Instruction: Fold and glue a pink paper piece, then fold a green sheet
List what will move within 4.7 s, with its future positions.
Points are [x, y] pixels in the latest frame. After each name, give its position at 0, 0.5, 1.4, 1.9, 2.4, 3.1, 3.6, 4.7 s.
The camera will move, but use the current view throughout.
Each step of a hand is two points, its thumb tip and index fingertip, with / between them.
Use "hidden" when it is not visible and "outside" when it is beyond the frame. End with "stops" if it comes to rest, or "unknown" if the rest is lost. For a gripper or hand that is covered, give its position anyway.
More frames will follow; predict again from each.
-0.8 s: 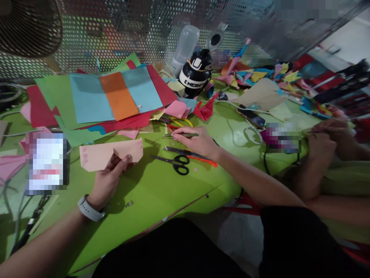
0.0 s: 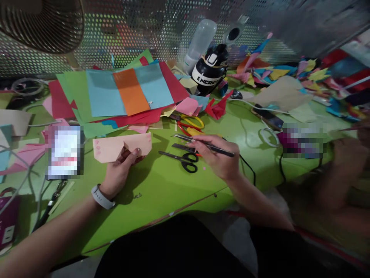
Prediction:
metal tweezers: [205, 145] [193, 147] [202, 140] [187, 147] [186, 147] [182, 152] stops
right hand: [192, 146]/[189, 142] [186, 146]/[182, 143] [195, 137]/[191, 137] [184, 143]/[180, 144] [184, 144]/[180, 144] [182, 146]/[178, 147] stops

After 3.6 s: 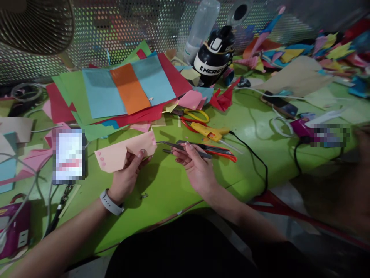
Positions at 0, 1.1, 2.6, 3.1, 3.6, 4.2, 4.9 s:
metal tweezers: [186, 149] [187, 151] [192, 154] [197, 151] [194, 149] [192, 154] [180, 177]
left hand: [144, 153]/[139, 148] [144, 153]/[140, 148] [144, 155]/[139, 156] [144, 157]/[139, 154] [147, 160]/[139, 160] [144, 159]/[137, 156] [138, 150]/[127, 146]
right hand: [186, 144]/[183, 145] [186, 146]/[182, 146] [189, 149]/[189, 150] [197, 148]/[197, 148] [196, 147]/[194, 147] [194, 152]/[193, 151] [181, 183]/[174, 185]

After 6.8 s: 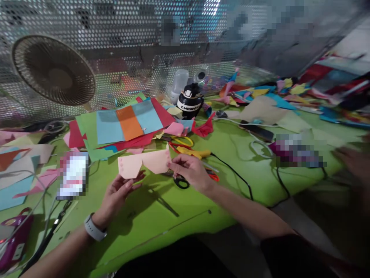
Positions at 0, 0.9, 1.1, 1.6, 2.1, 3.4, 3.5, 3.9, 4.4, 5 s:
pale pink folded paper piece: [145, 162] [185, 118] [194, 123] stops
metal tweezers: [164, 203] [164, 203] [164, 203] [164, 203] [164, 203] [164, 203] [164, 203] [164, 203] [170, 182] [168, 179]
light green paper sheet: [92, 130] [92, 130] [92, 130] [92, 130] [114, 129] [110, 140] [104, 148] [113, 188] [130, 202] [126, 205]
blue sheet with orange stripe: [129, 123] [129, 123] [129, 123] [129, 123] [130, 110] [129, 118] [128, 120] [132, 124] stops
left hand: [131, 181]/[133, 172] [118, 169]/[125, 182] [124, 170]/[126, 164] [114, 147]/[110, 132] [109, 146]/[102, 127] [100, 152]/[100, 152] [98, 164]/[105, 165] [124, 198]/[124, 203] [132, 270]/[140, 213] [118, 260]/[127, 233]
right hand: [167, 166]/[172, 167] [186, 119]/[185, 119] [155, 129]/[154, 127] [140, 135]/[138, 137] [143, 116]/[146, 118] [134, 128]/[136, 129] [134, 132]/[135, 131] [150, 191]/[134, 185] [166, 204]/[158, 207] [171, 188]/[174, 187]

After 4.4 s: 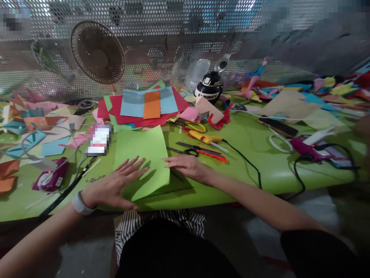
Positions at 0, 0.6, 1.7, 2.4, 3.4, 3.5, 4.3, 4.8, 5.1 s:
metal tweezers: [178, 152] [176, 154] [168, 140] stops
light green paper sheet: [142, 161] [138, 165] [150, 164] [148, 161] [148, 161] [148, 161] [141, 160] stops
left hand: [138, 207]/[150, 169] [128, 202]/[136, 185] [147, 181]/[144, 176] [143, 161]/[143, 154] [144, 160]/[143, 154] [144, 161]/[142, 154] [165, 184]/[159, 160] [173, 206]/[164, 169] [173, 209]/[168, 169]
right hand: [172, 167]/[165, 170] [178, 160]/[180, 162] [182, 168]/[182, 170] [169, 198]/[159, 171] [168, 192]/[161, 168] [168, 192]/[161, 168] [166, 192]/[161, 170] [166, 192]/[161, 169] [174, 193]/[168, 166]

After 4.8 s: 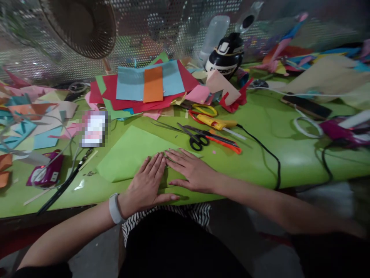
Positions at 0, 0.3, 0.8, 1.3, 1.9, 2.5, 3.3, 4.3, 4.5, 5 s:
light green paper sheet: [140, 152] [140, 152] [140, 152] [140, 152] [140, 152] [140, 152] [140, 152] [140, 152] [140, 152] [139, 144]
left hand: [178, 201]/[167, 160] [177, 204]/[172, 160] [180, 208]/[173, 163] [135, 221]/[137, 174] [134, 217]/[136, 174] [132, 216]/[136, 174] [183, 165]/[171, 173] [109, 191]/[93, 202] [110, 182]/[104, 187] [98, 170]/[57, 141]
right hand: [170, 186]/[164, 160] [179, 187]/[172, 157] [174, 192]/[168, 157] [176, 189]/[170, 157] [155, 170]/[170, 172] [187, 160]/[205, 160] [179, 169]/[195, 164] [201, 163]/[221, 163] [157, 144]/[165, 139] [141, 135]/[146, 132]

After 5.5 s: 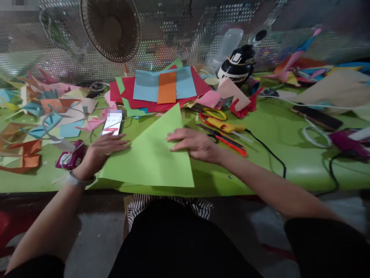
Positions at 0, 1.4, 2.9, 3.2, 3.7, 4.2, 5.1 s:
light green paper sheet: [159, 154] [158, 146] [158, 141] stops
left hand: [119, 147]/[128, 148] [132, 155]/[126, 161] [145, 171]/[147, 147] [140, 177]/[140, 149] [138, 178]/[142, 154] [152, 173]/[159, 149] [155, 176]/[160, 149]
right hand: [181, 148]/[172, 153] [175, 146]/[186, 151] [173, 174]/[164, 152] [174, 175]/[164, 153] [174, 176]/[164, 153] [172, 172]/[164, 152] [177, 144]/[175, 136]

